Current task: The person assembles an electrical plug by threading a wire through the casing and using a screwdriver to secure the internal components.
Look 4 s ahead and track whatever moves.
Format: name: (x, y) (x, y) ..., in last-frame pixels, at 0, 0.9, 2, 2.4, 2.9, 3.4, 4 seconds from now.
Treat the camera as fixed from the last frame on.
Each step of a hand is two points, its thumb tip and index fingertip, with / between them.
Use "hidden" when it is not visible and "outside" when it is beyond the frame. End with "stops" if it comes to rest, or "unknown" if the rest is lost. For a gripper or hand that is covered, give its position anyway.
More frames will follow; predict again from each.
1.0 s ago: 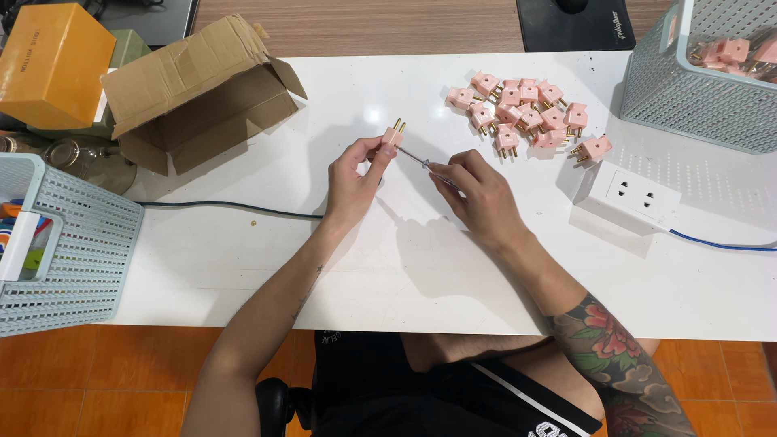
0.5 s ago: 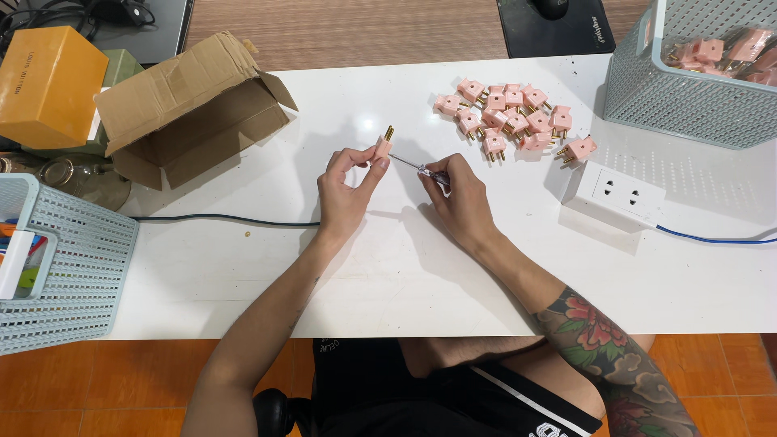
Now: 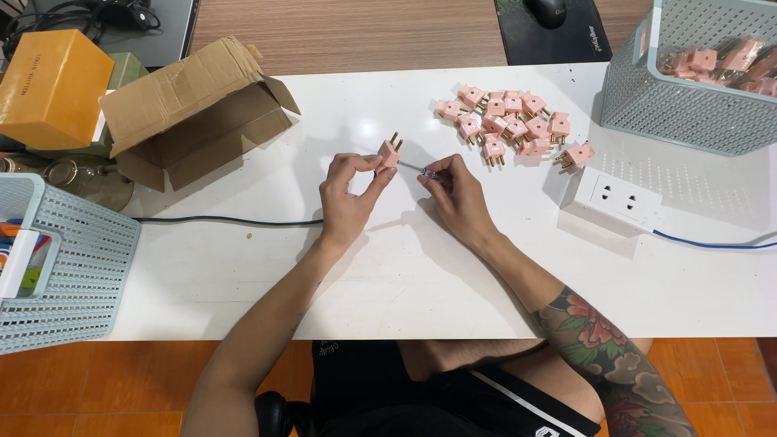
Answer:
right hand: (423, 179)/(432, 171) (424, 177)/(428, 171) (424, 181)/(430, 171) (425, 180)/(432, 171) (424, 181)/(430, 174) (423, 186)/(422, 185) (426, 188)/(422, 199)

